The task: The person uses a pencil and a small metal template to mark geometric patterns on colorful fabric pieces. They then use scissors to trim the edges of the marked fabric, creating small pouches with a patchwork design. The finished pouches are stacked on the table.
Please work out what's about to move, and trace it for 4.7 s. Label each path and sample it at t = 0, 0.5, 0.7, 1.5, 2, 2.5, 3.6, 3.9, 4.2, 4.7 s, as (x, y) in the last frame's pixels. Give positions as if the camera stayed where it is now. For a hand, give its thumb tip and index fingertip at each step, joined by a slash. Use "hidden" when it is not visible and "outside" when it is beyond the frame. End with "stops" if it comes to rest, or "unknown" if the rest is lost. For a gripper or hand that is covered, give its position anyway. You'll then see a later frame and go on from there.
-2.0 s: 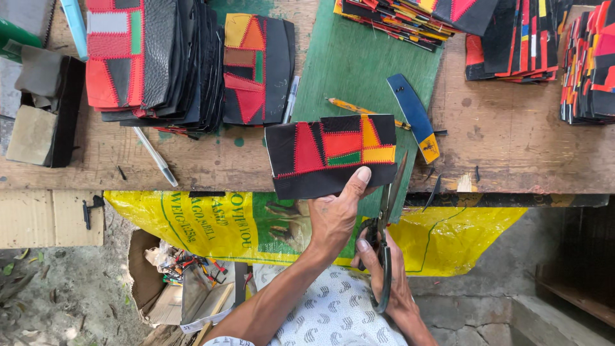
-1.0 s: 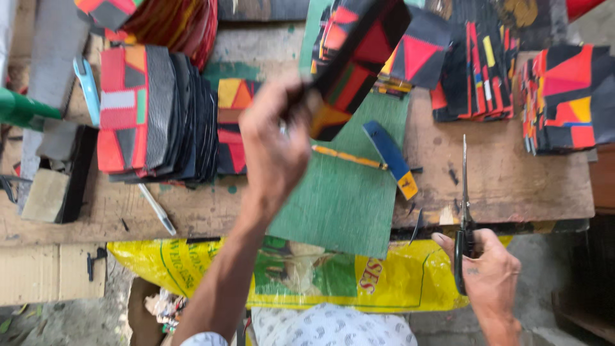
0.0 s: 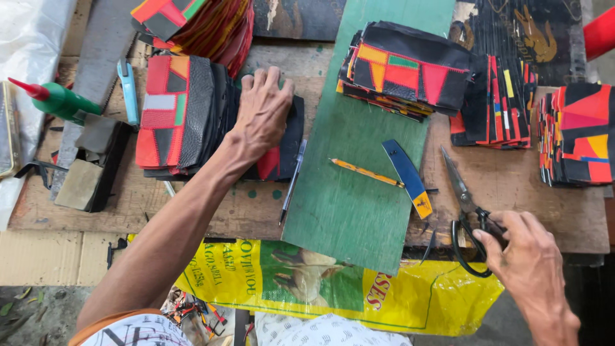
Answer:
black patchwork piece with yellow, orange, brown and red patches: (273, 139) (363, 201) (362, 211) (354, 207) stops
blue template with yellow tip: (408, 178) (408, 178) (416, 173) (356, 190) (330, 143) (360, 186) stops
yellow pencil: (367, 173) (367, 173) (376, 171) (328, 168) (286, 124) (347, 164) (346, 162) (346, 162) (345, 163) (349, 168)
left hand: (276, 107)/(284, 93) (328, 174)/(322, 148) (346, 173)/(358, 158) (329, 179)/(326, 174) (299, 148)/(299, 140) (335, 176)/(336, 167) (335, 176)/(333, 172) (334, 176)/(333, 172) stops
right hand: (480, 234)/(494, 219) (422, 200)/(437, 179) (421, 202)/(435, 182) (379, 236)/(398, 194) (374, 242)/(398, 189) (374, 237)/(371, 220) (359, 235)/(368, 201) stops

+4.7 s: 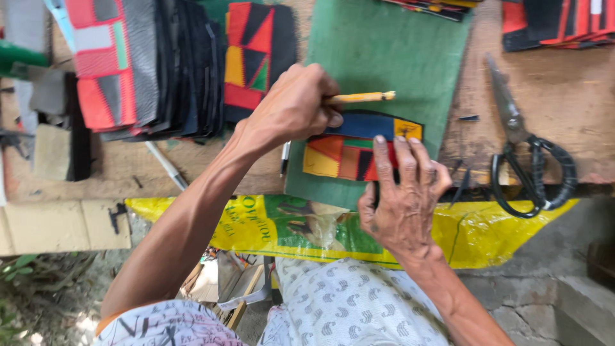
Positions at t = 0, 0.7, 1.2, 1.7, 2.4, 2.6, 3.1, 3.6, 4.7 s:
yellow pencil: (356, 98) (357, 104) (355, 100) (319, 86) (421, 39) (459, 100) (469, 117) (477, 107) (437, 104)
left hand: (333, 117)/(331, 106) (322, 115)/(332, 107) (324, 123)/(326, 105) (304, 108)/(304, 101) (428, 91)/(423, 86) (445, 127)/(438, 117) (434, 134)/(439, 130) (436, 125)/(449, 117) (416, 115)/(425, 111)
right hand: (369, 188)/(381, 140) (372, 191)/(379, 142) (369, 186)/(375, 140) (357, 187)/(356, 134) (350, 188)/(359, 135) (348, 187)/(352, 142) (343, 186)/(351, 153) (343, 187)/(351, 153) (346, 191)/(347, 146)

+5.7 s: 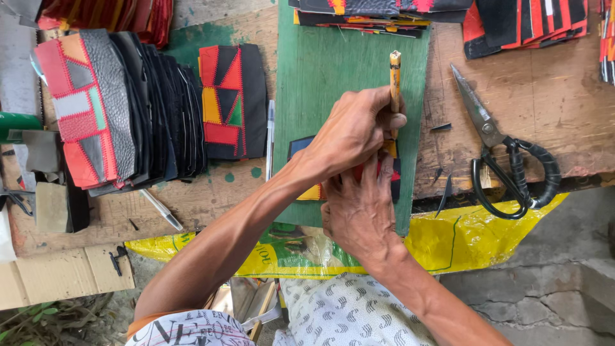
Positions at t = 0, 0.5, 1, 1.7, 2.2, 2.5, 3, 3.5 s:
yellow pencil: (395, 88) (395, 103) (270, 132) (280, 140) (270, 125) (281, 126) (294, 153) (382, 104)
left hand: (394, 118)/(393, 115) (375, 125)/(380, 119) (286, 141)/(281, 132) (291, 148)/(287, 140) (292, 142)/(289, 137) (297, 142)/(294, 135) (301, 160)/(302, 150) (384, 137)/(385, 126)
right hand: (331, 206)/(328, 159) (331, 203)/(328, 159) (333, 203)/(316, 148) (332, 201)/(317, 148) (332, 200)/(319, 148) (331, 202)/(319, 148) (329, 200)/(318, 149) (325, 193)/(328, 155)

